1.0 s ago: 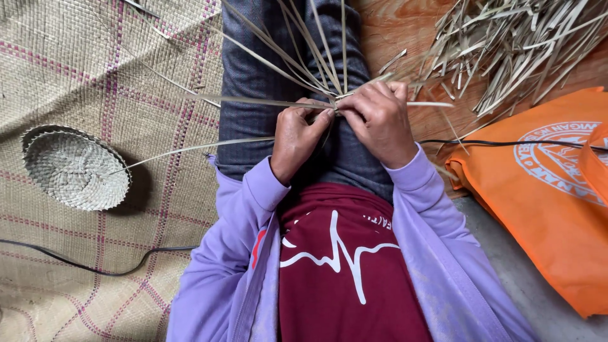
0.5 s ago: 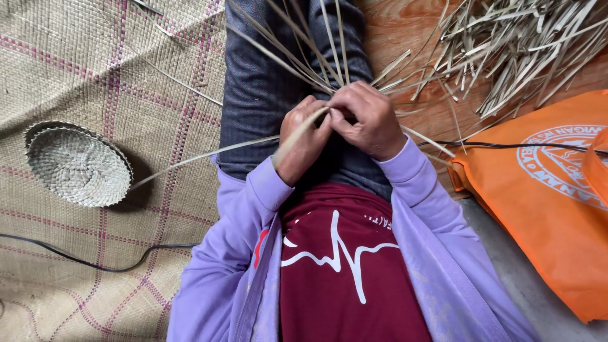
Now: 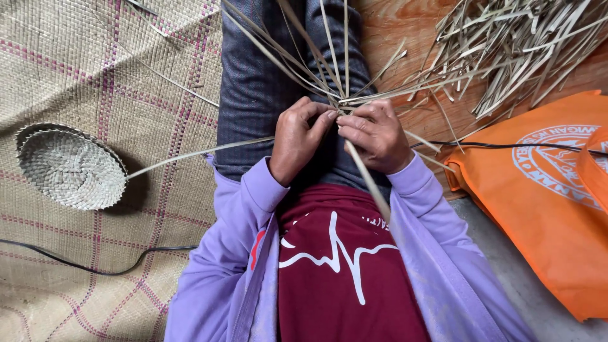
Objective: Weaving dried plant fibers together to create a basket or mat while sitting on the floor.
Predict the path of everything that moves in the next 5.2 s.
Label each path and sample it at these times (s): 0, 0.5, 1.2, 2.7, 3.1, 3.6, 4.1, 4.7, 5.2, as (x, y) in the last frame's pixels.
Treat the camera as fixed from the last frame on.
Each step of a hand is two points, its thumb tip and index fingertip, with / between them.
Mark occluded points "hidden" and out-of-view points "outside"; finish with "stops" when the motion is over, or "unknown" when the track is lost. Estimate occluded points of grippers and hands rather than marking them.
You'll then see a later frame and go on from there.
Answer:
right hand: (344, 133)/(338, 134) (344, 120)/(351, 118) (341, 115)/(340, 116) (371, 164)/(339, 149) (336, 104)/(336, 100) (340, 102)/(331, 102) (340, 107)/(341, 103) (361, 114)/(347, 100) (339, 142)/(350, 115)

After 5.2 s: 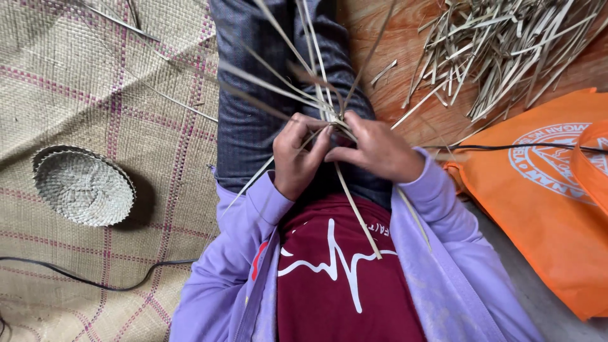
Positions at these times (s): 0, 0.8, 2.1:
partly woven fiber piece with long loose strands: (335, 122) (363, 128) (340, 130)
left hand: (330, 131)/(325, 132) (344, 198)/(351, 187) (225, 142)/(181, 153)
right hand: (331, 152)/(341, 127) (361, 123)/(345, 121) (345, 130)/(351, 142)

